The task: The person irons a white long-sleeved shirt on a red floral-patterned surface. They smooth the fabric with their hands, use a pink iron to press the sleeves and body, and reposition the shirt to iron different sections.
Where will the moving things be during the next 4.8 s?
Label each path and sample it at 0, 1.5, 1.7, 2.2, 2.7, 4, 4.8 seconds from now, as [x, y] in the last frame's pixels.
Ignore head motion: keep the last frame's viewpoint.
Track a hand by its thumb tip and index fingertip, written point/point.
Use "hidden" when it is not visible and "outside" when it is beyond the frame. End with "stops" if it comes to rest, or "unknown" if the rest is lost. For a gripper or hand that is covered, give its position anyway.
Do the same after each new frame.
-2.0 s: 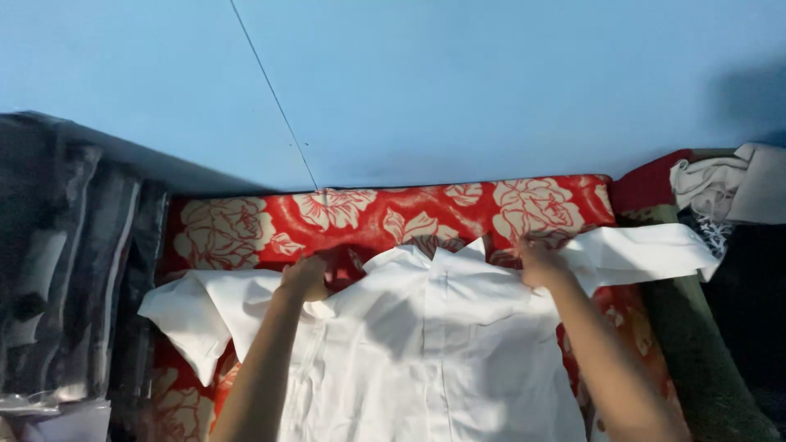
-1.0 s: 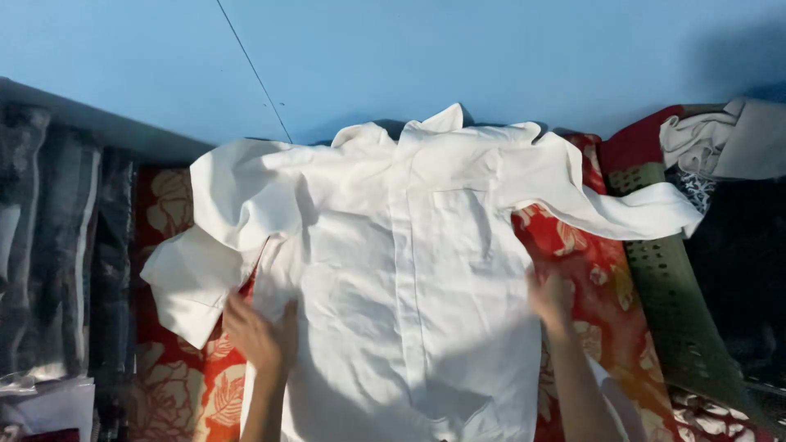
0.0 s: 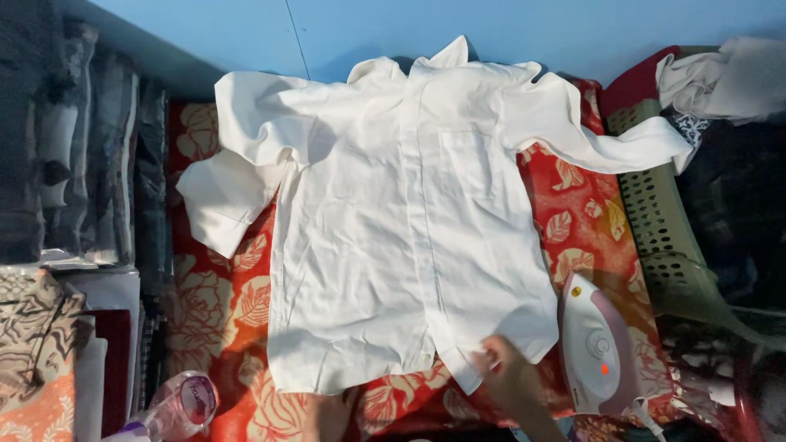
white long-sleeved shirt: [415, 221] [416, 230] [415, 231] [404, 179] [409, 174] [406, 201] [412, 206]
left hand: [325, 382]/[330, 368] [332, 373]/[325, 375] [304, 282]/[271, 281] [308, 287]/[269, 305] [429, 297]/[428, 270] [373, 356]/[346, 337] [431, 317]/[434, 334]
right hand: [485, 354]/[498, 348] [527, 258]/[539, 251] [522, 258]/[529, 255] [510, 270]/[508, 275] [509, 191]/[506, 204] [506, 282]/[522, 260] [526, 377]/[510, 359]

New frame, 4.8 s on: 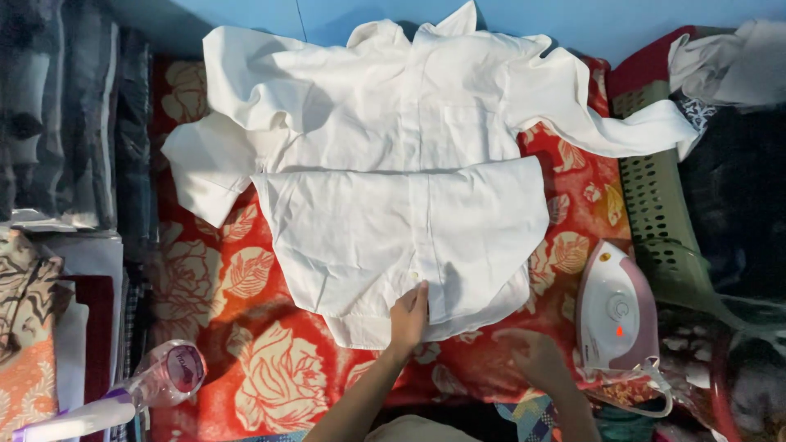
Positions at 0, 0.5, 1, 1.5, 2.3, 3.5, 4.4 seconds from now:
left hand: [424, 291]/[426, 308] [436, 306]/[427, 282] [433, 295]/[430, 289] [409, 283]/[409, 275] [426, 281]/[423, 278] [419, 279]/[416, 280] [422, 282]/[410, 276]
right hand: [515, 354]/[500, 336] [429, 269]/[435, 266] [448, 265]/[441, 263] [432, 279]/[437, 277] [435, 280]/[434, 274] stops

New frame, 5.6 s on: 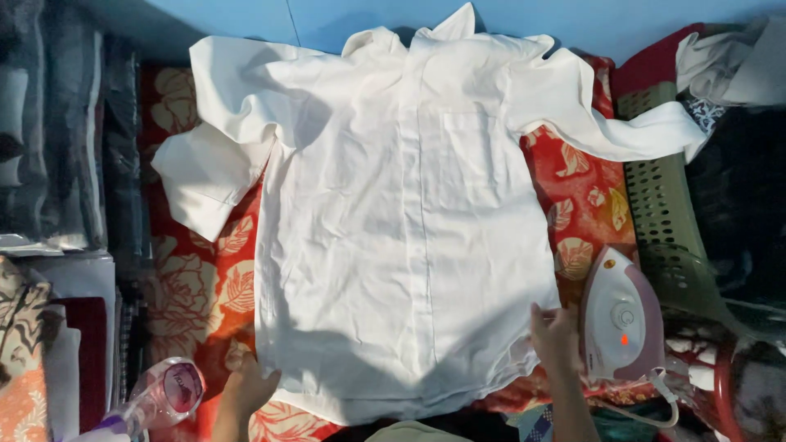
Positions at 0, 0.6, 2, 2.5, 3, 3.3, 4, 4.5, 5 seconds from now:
white long-sleeved shirt: [409, 215] [407, 217] [404, 189] [401, 178] [402, 205] [393, 172] [385, 195] [399, 168] [400, 167]
left hand: [276, 371]/[252, 363] [275, 390]/[268, 353] unknown
right hand: [537, 311]/[548, 323] [540, 326]/[553, 317] [269, 142]/[286, 145] [233, 129]/[237, 138] [547, 135]/[543, 146] [527, 106]/[532, 111] [523, 108]/[531, 116] [551, 69]/[554, 70] [522, 217]/[535, 192]

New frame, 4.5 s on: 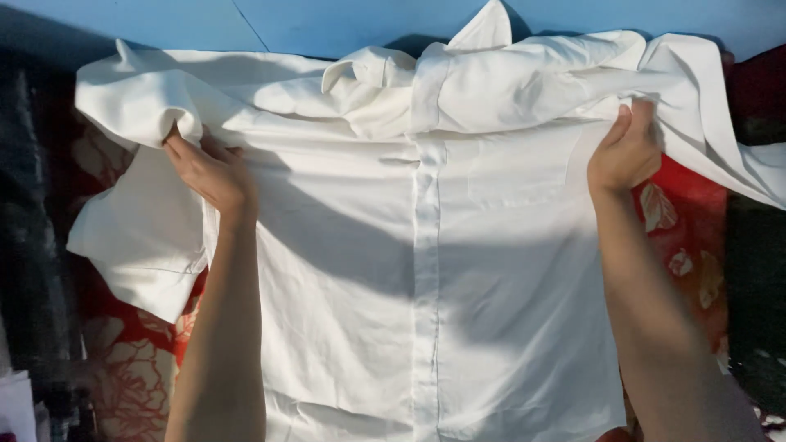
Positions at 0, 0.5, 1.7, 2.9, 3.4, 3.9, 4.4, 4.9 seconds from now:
white long-sleeved shirt: [424, 227] [423, 237] [427, 256] [426, 267] stops
pink and white iron: [692, 395] [692, 395] [692, 395] [692, 395] [692, 395] [678, 385] [521, 347] [476, 357]
left hand: [205, 138]/[182, 122] [474, 274]/[468, 227] outside/[440, 441] outside/[433, 436] [481, 418]/[487, 380] outside/[532, 419] outside/[474, 428] outside/[451, 441]
right hand: [622, 106]/[626, 106] [575, 294]/[592, 262] [551, 419]/[555, 432] outside [509, 399]/[534, 371] [693, 384]/[714, 387] [530, 337]/[548, 324] [479, 340]/[495, 342]

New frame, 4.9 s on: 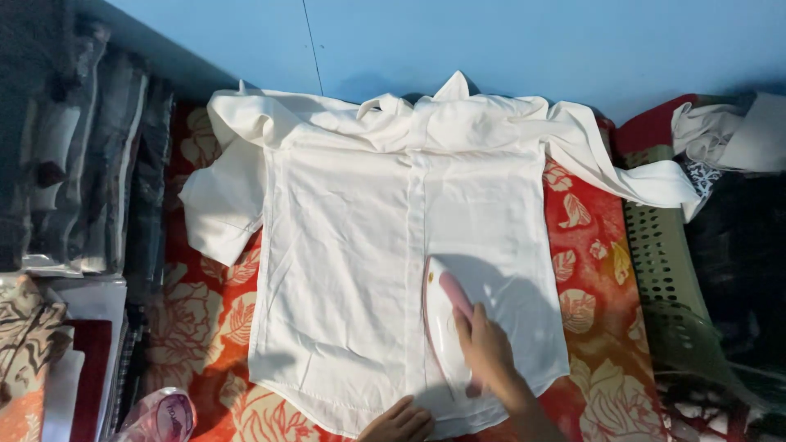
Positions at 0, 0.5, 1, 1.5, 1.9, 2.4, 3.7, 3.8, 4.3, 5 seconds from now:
pink and white iron: [454, 322] [456, 240] [451, 290] [429, 273] [429, 309] [442, 352] [506, 382] [477, 375] [460, 363] [455, 369]
left hand: [421, 427]/[430, 418] [427, 432]/[438, 423] [426, 421]/[435, 403] [426, 428]/[434, 414] [427, 434]/[434, 412] outside/[432, 428] [434, 394]/[427, 354] [429, 394]/[422, 356] [425, 402]/[420, 359] [418, 397]/[419, 361]
right hand: [458, 312]/[471, 318] [457, 221]/[469, 236] [452, 281]/[473, 291] [429, 268]/[450, 272] [427, 298]/[448, 297] [440, 342]/[459, 343] [503, 367]/[503, 369] [476, 366]/[479, 365] [457, 352]/[466, 359] [451, 354]/[459, 361]

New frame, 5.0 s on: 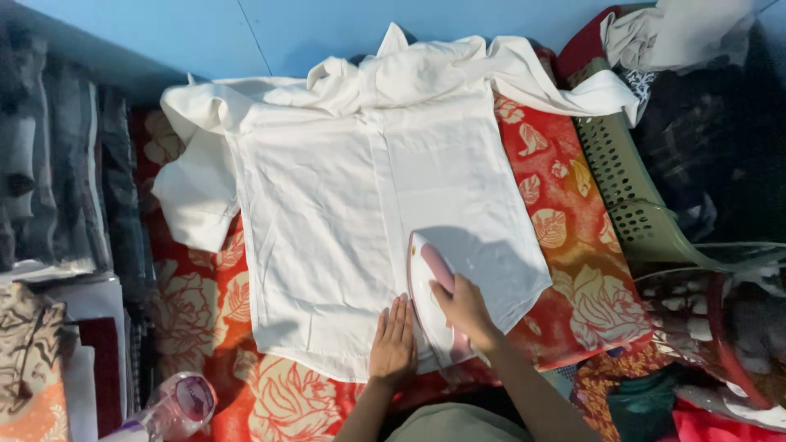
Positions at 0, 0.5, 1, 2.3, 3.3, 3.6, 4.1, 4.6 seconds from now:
pink and white iron: [438, 296] [493, 279] [507, 283] [527, 256] [492, 199] [511, 196] [496, 218] [453, 174]
left hand: [414, 335]/[406, 302] [427, 342]/[430, 310] [425, 340]/[430, 309] [430, 339]/[431, 305] [427, 351]/[426, 315] stops
right hand: [434, 287]/[444, 293] [489, 262]/[499, 275] [506, 270]/[510, 279] [537, 232]/[542, 245] [502, 198]/[506, 190] [519, 194]/[526, 187] [517, 216]/[514, 207] [462, 169]/[465, 160]

